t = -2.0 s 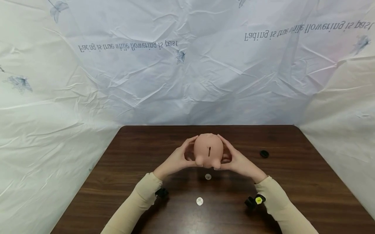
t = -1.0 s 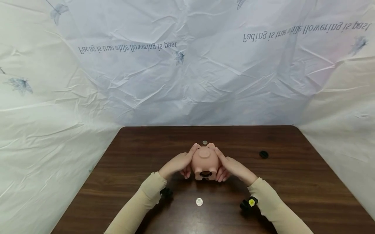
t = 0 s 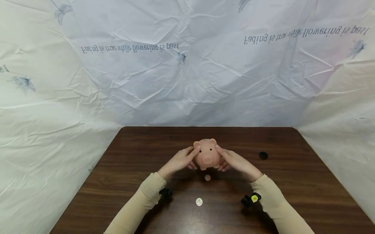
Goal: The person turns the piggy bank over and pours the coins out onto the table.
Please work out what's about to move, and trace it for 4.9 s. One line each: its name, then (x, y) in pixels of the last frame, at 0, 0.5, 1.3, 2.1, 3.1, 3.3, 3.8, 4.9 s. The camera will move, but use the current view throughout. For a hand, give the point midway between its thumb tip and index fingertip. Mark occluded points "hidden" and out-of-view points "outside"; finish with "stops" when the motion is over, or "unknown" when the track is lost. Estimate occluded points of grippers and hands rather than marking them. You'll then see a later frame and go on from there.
pink piggy bank: (207, 154) (210, 152) (208, 152) (204, 161) (208, 146) (209, 145) (206, 161) (206, 158)
left hand: (201, 149) (203, 152) (202, 153) (199, 156) (201, 148) (201, 148) (201, 158) (199, 151)
right hand: (217, 153) (221, 151) (219, 152) (214, 164) (219, 148) (219, 147) (214, 160) (218, 152)

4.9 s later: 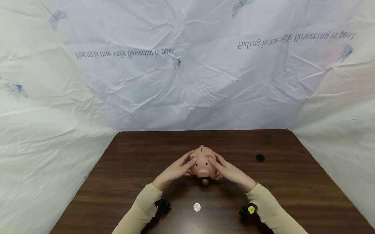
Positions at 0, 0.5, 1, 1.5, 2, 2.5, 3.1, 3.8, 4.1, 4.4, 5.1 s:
pink piggy bank: (203, 162) (204, 147) (201, 156) (200, 142) (201, 145) (199, 144) (200, 144) (201, 159) (202, 146) (201, 162) (201, 159)
left hand: (196, 155) (192, 149) (195, 150) (192, 146) (193, 146) (191, 147) (192, 148) (196, 154) (194, 150) (195, 157) (195, 156)
right hand: (214, 156) (217, 148) (211, 154) (213, 147) (213, 147) (213, 147) (213, 148) (213, 156) (215, 148) (212, 154) (212, 153)

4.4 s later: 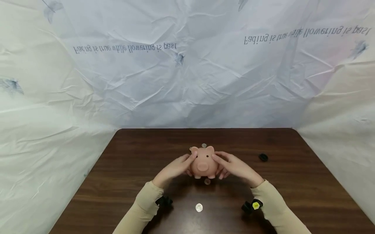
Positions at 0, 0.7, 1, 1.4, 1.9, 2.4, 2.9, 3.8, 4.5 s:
pink piggy bank: (203, 162) (204, 159) (207, 146) (205, 155) (205, 150) (206, 148) (206, 146) (201, 158) (201, 147)

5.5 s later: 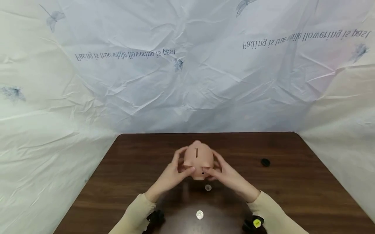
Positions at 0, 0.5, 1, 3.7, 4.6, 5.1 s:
pink piggy bank: (198, 159) (200, 167) (209, 168) (185, 153) (177, 154) (181, 150)
left hand: (192, 160) (195, 162) (204, 161) (179, 160) (169, 159) (173, 157)

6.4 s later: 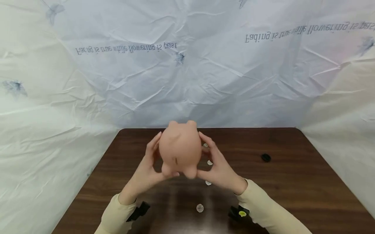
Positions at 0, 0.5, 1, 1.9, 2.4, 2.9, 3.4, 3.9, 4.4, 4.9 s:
pink piggy bank: (180, 148) (184, 152) (185, 161) (180, 168) (173, 145) (177, 146) (181, 151) (180, 163) (180, 153) (182, 161)
right hand: (195, 154) (194, 156) (192, 157) (188, 168) (186, 151) (188, 151) (190, 153) (189, 158) (189, 152) (192, 155)

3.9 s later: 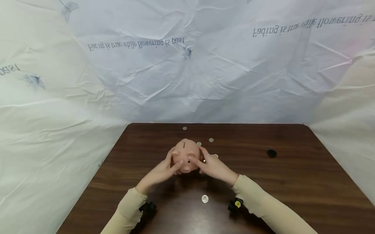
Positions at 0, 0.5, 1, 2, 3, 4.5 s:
pink piggy bank: (186, 155) (186, 146) (189, 153) (190, 154) (190, 152) (251, 138)
left hand: (180, 153) (179, 147) (182, 150) (182, 152) (182, 150) (243, 134)
right hand: (195, 151) (195, 145) (198, 148) (198, 153) (201, 149) (267, 138)

